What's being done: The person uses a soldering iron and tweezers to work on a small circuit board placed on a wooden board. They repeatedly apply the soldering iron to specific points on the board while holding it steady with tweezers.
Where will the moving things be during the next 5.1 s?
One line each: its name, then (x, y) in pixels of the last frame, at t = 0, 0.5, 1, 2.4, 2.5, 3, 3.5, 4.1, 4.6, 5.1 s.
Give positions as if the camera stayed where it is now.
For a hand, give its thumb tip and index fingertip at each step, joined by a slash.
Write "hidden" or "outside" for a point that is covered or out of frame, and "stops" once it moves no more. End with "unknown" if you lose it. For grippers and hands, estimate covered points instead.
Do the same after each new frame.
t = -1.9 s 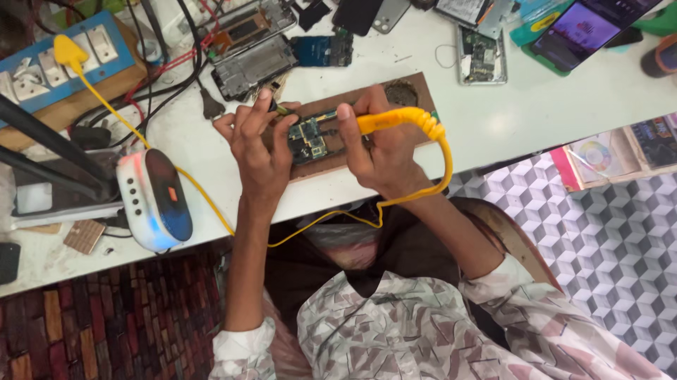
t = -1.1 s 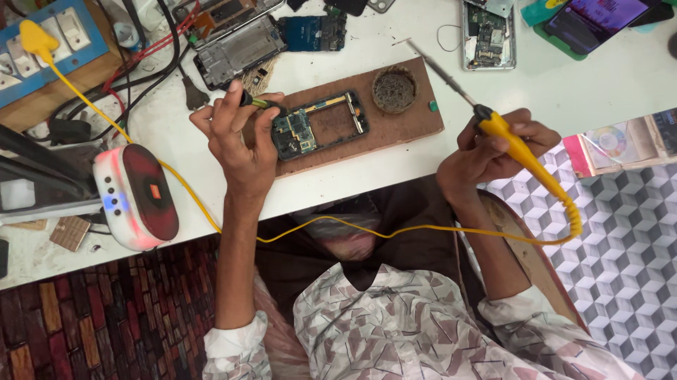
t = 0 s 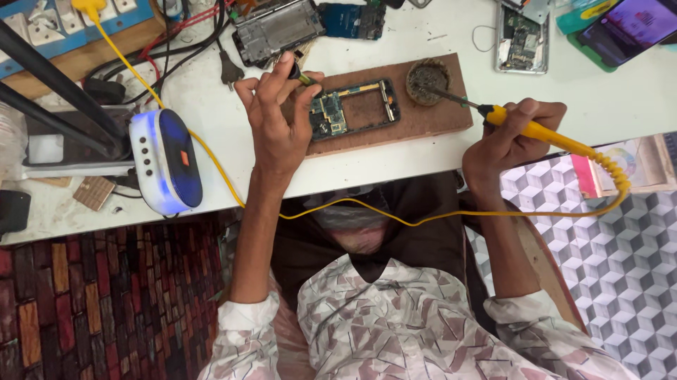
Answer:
yellow soldering iron: (512, 121) (506, 138) (449, 152) (432, 137) (438, 134) (435, 142) (424, 149) (405, 106) (407, 106) (383, 122)
left hand: (314, 84)/(291, 59) (313, 83)/(288, 57) (313, 85)/(285, 62) (316, 84)/(286, 59) (315, 86)/(286, 63) (316, 85)/(287, 61) (313, 85)/(294, 62) (314, 90)/(298, 77) (315, 89)/(301, 68) (311, 96)/(296, 70)
right hand: (531, 105)/(518, 118) (522, 142)/(509, 128) (456, 139)/(447, 140) (427, 117)/(425, 125) (443, 121)/(439, 124) (433, 128)/(433, 129) (411, 130)/(414, 135) (370, 91)/(378, 98) (371, 104)/(373, 87) (356, 111)/(366, 109)

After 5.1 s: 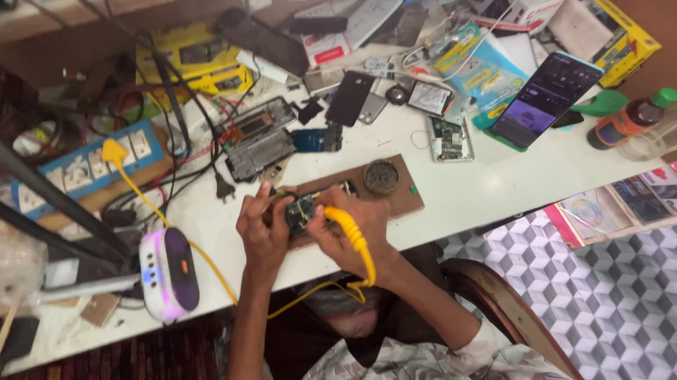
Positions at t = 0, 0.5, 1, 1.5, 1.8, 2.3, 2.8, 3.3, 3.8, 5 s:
yellow soldering iron: (338, 216) (429, 200) (452, 185) (451, 188) (445, 183) (448, 199) (456, 205) (450, 198) (460, 209) (439, 212)
right hand: (316, 212)/(324, 208) (442, 193)/(427, 191) (466, 176)/(450, 181) (458, 179)/(445, 181) (452, 174)/(439, 179) (456, 187)/(441, 193) (466, 196)/(452, 199) (460, 190)/(447, 198) (470, 201)/(454, 204) (458, 208)/(440, 207)

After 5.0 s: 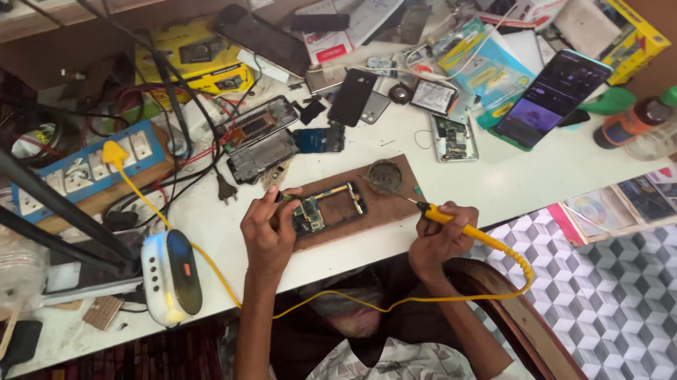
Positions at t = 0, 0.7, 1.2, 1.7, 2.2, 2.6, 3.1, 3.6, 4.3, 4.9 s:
yellow soldering iron: (446, 220) (417, 230) (420, 212) (403, 216) (398, 212) (390, 214) (388, 218) (355, 175) (376, 206) (467, 200)
small tool with black and green handle: (288, 197) (259, 287) (257, 172) (272, 181) (273, 184) (273, 190) (277, 192) (276, 194) (280, 194) (280, 202)
left hand: (292, 200)/(276, 190) (270, 246)/(261, 244) (269, 185)/(267, 179) (281, 189)/(252, 168) (282, 191)/(256, 174) (285, 192)/(259, 174) (283, 196)/(261, 184) (285, 196)/(262, 181) (288, 194)/(268, 183) (286, 201)/(268, 189)
right hand: (466, 217)/(447, 214) (426, 226)/(411, 228) (431, 203)/(415, 208) (415, 205)/(401, 209) (409, 202)/(398, 209) (396, 201)/(386, 207) (391, 203)/(379, 209) (328, 170)/(334, 180) (351, 198)/(351, 203) (476, 184)/(463, 192)

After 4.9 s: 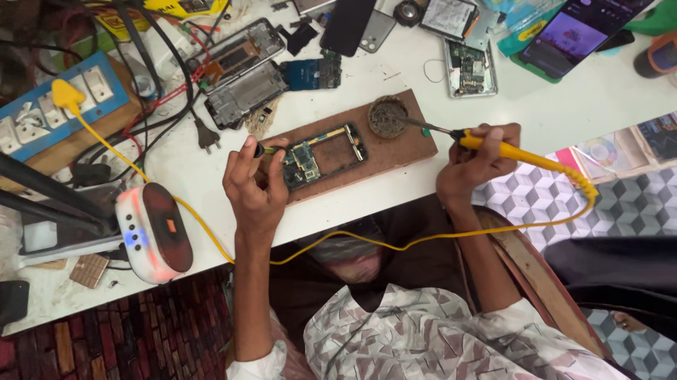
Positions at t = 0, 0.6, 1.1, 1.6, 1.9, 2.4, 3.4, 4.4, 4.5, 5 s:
yellow soldering iron: (487, 146) (470, 144) (466, 143) (467, 144) (467, 148) (473, 150) (463, 149) (457, 155) (460, 156) (472, 150)
small tool with black and green handle: (270, 151) (269, 155) (271, 151) (271, 151) (273, 147) (275, 153) (265, 159) (255, 155) (257, 154) (259, 146)
left hand: (278, 149)/(253, 137) (278, 147)/(252, 138) (279, 153)/(257, 146) (280, 150)/(257, 144) (280, 146)/(257, 138) (281, 150)/(260, 146) (276, 155)/(250, 150) (267, 150)/(240, 145) (270, 155)/(235, 145) (264, 148)/(232, 141)
right hand: (499, 126)/(483, 136) (480, 123)/(466, 132) (471, 131)/(458, 139) (471, 130)/(459, 139) (472, 131)/(460, 139) (478, 132)/(468, 139) (467, 130)/(455, 138) (460, 136)/(449, 148) (459, 139)/(448, 149) (475, 129)/(468, 140)

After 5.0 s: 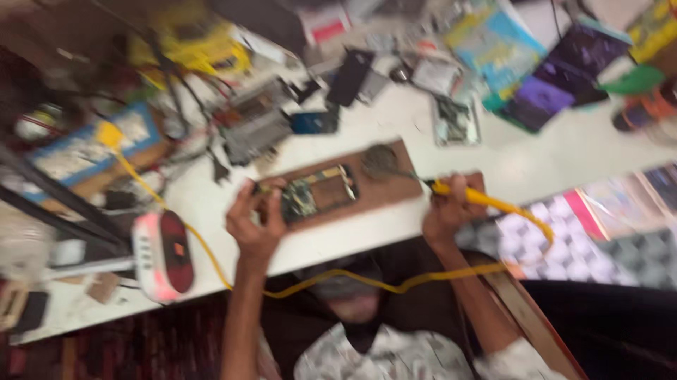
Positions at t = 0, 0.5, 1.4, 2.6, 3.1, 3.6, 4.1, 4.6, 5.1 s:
yellow soldering iron: (457, 192) (451, 190) (466, 175) (406, 206) (409, 210) (354, 158) (333, 173) (468, 182) (461, 183)
small tool with black and green handle: (264, 188) (263, 192) (263, 185) (271, 183) (281, 193) (272, 183) (263, 181) (258, 176) (258, 189)
left hand: (269, 190)/(241, 183) (275, 191)/(246, 182) (273, 189)/(247, 178) (283, 185)/(251, 172) (292, 199)/(265, 183) (283, 190)/(257, 174) (278, 184)/(244, 173) (273, 181)/(238, 170) (275, 186)/(241, 176)
right hand: (458, 173)/(453, 183) (457, 173)/(448, 180) (475, 165)/(456, 171) (404, 196)/(401, 198) (389, 199)/(388, 202) (323, 164)/(334, 162) (310, 177)/(322, 177) (458, 179)/(462, 177) (463, 168)/(462, 174)

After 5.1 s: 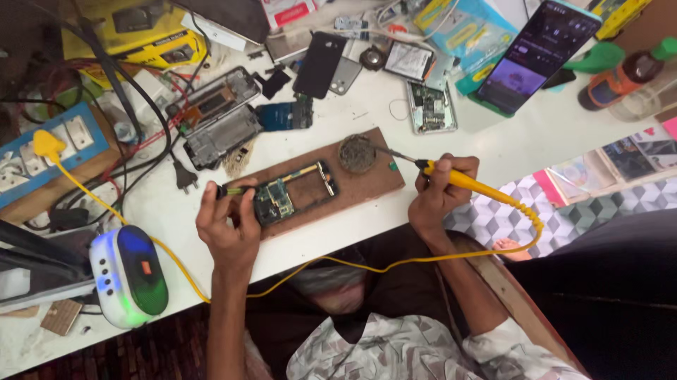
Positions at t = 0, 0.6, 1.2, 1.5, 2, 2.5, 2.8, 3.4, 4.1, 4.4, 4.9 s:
yellow soldering iron: (446, 174) (430, 172) (378, 191) (379, 195) (382, 196) (295, 147) (292, 162) (460, 162) (441, 167) (437, 164) (408, 186)
left hand: (253, 186)/(214, 179) (251, 192)/(214, 185) (250, 195)/(210, 183) (253, 189)/(214, 179) (253, 190)/(251, 184) (252, 187)/(214, 177) (257, 189)/(220, 179) (254, 188)/(220, 181) (252, 194)/(213, 189) (259, 187)/(223, 175) (253, 180)/(214, 168)
right hand: (448, 158)/(447, 165) (424, 160)/(426, 168) (378, 173)/(375, 186) (379, 181)/(377, 189) (374, 181)/(373, 186) (271, 160)/(279, 156) (258, 174)/(268, 163) (468, 147)/(455, 158) (446, 157)/(439, 161) (447, 152)/(438, 155) (407, 180)/(405, 176)

